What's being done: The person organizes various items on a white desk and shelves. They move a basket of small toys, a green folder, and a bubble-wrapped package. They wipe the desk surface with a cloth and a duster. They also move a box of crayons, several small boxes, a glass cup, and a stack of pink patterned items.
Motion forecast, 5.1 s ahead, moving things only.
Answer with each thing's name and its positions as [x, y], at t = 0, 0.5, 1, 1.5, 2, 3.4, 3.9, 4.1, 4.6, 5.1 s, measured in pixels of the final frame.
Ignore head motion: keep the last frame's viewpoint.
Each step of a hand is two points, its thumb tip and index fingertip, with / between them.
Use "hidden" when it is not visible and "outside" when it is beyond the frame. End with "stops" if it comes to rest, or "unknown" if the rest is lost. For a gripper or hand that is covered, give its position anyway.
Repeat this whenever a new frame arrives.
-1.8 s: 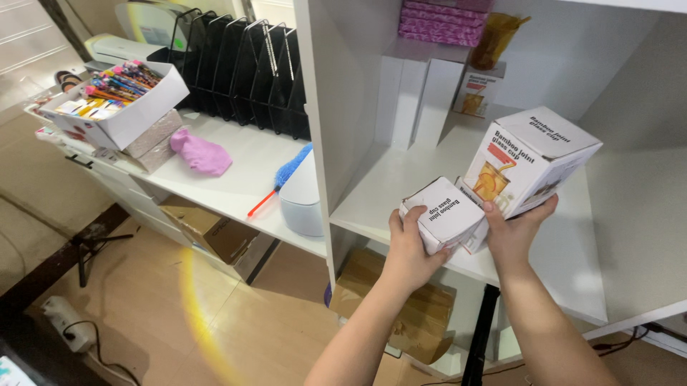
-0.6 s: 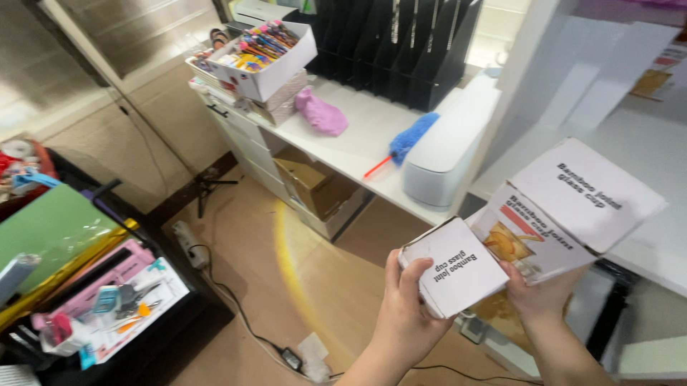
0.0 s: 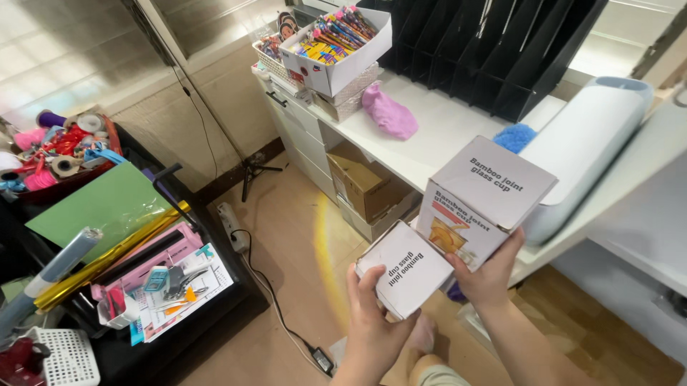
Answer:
small white glass cup box: [404, 271] [388, 138] [405, 98] [427, 104] [437, 106] [447, 94] stops
stack of two white glass cup boxes: [481, 206] [441, 83] [454, 73] [479, 105] [476, 106] [483, 83] stops
pink cleaning cloth: [390, 113] [390, 113] [390, 113] [390, 113] [390, 113] [383, 109] [421, 124] stops
left hand: [415, 314]/[385, 274] [405, 179]/[377, 151] [403, 128]/[393, 102] [417, 130]/[421, 107] [422, 130]/[433, 107] [398, 149]/[396, 136] [461, 223]/[467, 222] [527, 270]/[530, 274] outside outside
right hand: [451, 257]/[512, 227] [425, 135]/[465, 108] [436, 106]/[477, 96] [451, 136]/[488, 136] [443, 136]/[484, 133] [436, 219]/[443, 213] [551, 289]/[556, 282] [594, 316]/[604, 312] outside outside

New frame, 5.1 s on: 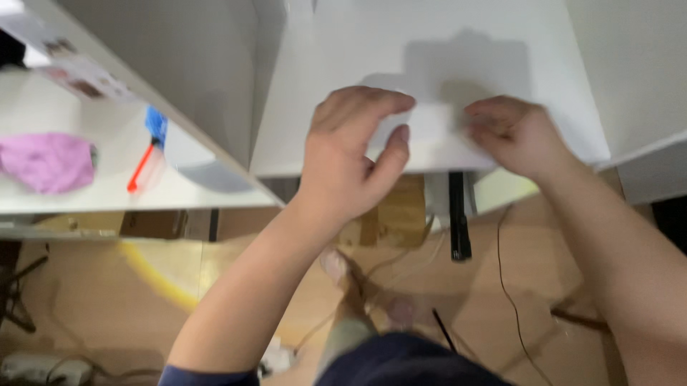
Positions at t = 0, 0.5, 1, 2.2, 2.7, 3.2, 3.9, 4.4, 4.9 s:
stack of pink rose-patterned items: hidden outside outside outside outside [487, 4] [421, 73] [397, 105] [460, 51]
left hand: [399, 135]/[409, 114] outside outside outside outside [410, 52]/[422, 17] outside outside outside
right hand: [469, 142]/[467, 124] [395, 15]/[406, 6] [391, 22]/[395, 7] outside outside outside [400, 9]/[415, 19] [365, 54]/[375, 56] [424, 0]/[442, 8]

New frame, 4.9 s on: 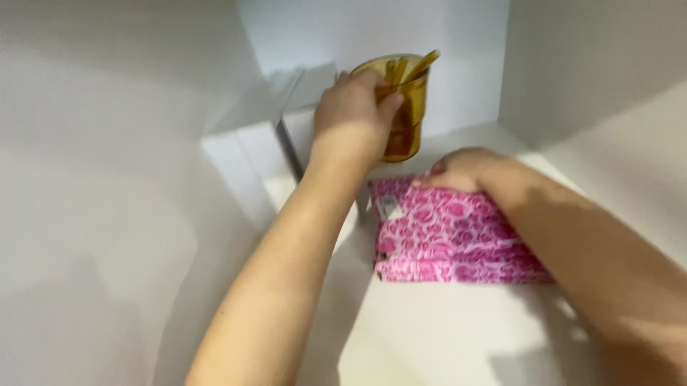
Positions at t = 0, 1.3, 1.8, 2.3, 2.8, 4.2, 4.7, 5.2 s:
stack of pink rose-patterned items: [456, 231] [492, 340] outside outside outside outside outside outside
amber glass cup: [395, 107] outside outside hidden hidden outside [89, 287] [102, 295]
left hand: [396, 103]/[383, 100] outside outside unknown
right hand: [410, 191]/[432, 193] outside/[592, 375] outside outside outside outside unknown

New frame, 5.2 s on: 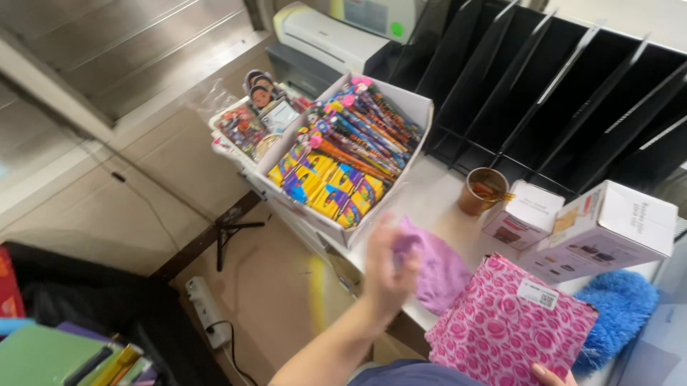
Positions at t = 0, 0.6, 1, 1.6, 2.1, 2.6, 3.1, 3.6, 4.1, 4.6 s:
stack of pink rose-patterned items: [513, 327] [451, 282] [453, 287] [427, 279] stops
white box of crayons and pencils: [348, 155] [348, 159] [353, 161] [351, 165] [343, 168] [360, 174] [362, 172] [372, 195] [346, 184] [367, 60]
left hand: [418, 252]/[400, 229] [322, 221]/[275, 221] [329, 218]/[295, 221] [323, 232]/[299, 222] [318, 243]/[302, 213] [316, 244]/[287, 226] [279, 217]/[281, 235] [256, 228]/[254, 241] [248, 210]/[245, 232] [247, 50]/[252, 63]
right hand: [533, 364]/[534, 341] [473, 301]/[468, 301] [476, 293]/[493, 289] [420, 167]/[406, 173] [409, 127]/[408, 122] [430, 145]/[433, 136] [395, 121]/[411, 115] [423, 139]/[447, 146] unknown

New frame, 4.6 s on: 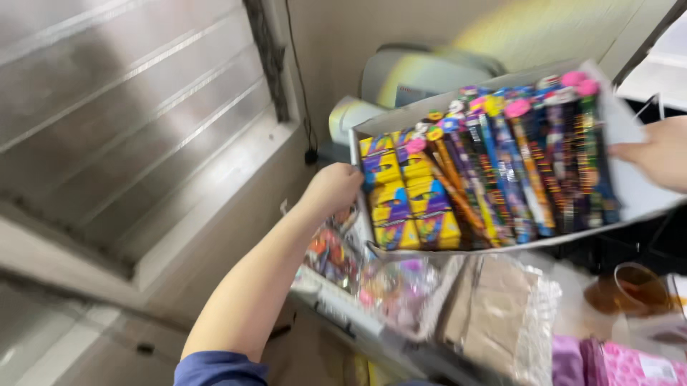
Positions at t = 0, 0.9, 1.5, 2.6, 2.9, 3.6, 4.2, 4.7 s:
stack of pink rose-patterned items: [639, 365] [639, 365] [639, 365] [639, 365] [639, 365] outside [597, 385] [510, 319]
white box of crayons and pencils: [494, 172] [413, 113] [401, 101] [401, 113] stops
left hand: [362, 182]/[356, 190] [338, 85]/[341, 92] [412, 139]/[420, 125] [491, 240]/[516, 207] outside outside outside/[530, 374] [494, 364]/[462, 321]

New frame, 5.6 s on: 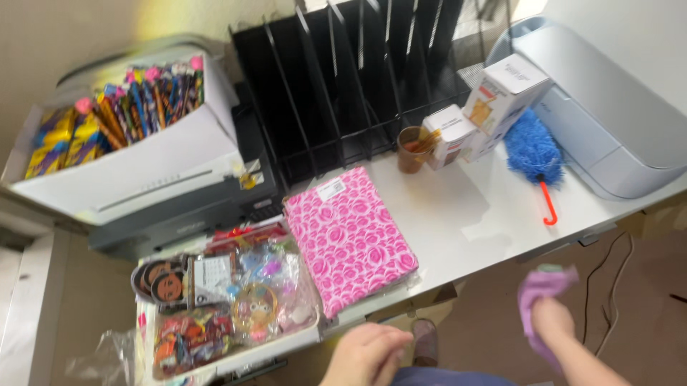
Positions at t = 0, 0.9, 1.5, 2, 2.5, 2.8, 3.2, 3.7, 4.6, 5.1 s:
pink cleaning cloth: [542, 306] [492, 227] [486, 196] [453, 246] outside outside outside [498, 356] [545, 235] [530, 184]
blue duster with red handle: [534, 153] [534, 153] [534, 153] [534, 153] [503, 217] [488, 184] [433, 227] [532, 171] [568, 168] [573, 165]
left hand: [402, 356]/[410, 346] [506, 239]/[499, 210] [504, 183]/[495, 163] [455, 228]/[438, 219] outside outside outside [494, 383]/[502, 379] [550, 236]/[552, 224] [571, 209]/[542, 218]
right hand: [536, 328]/[535, 333] [632, 318]/[612, 313] [637, 280]/[621, 276] [571, 216]/[557, 209] [582, 259]/[564, 258] [575, 216]/[552, 210] [534, 240]/[515, 239] [616, 212]/[601, 208] [620, 255]/[605, 227] outside

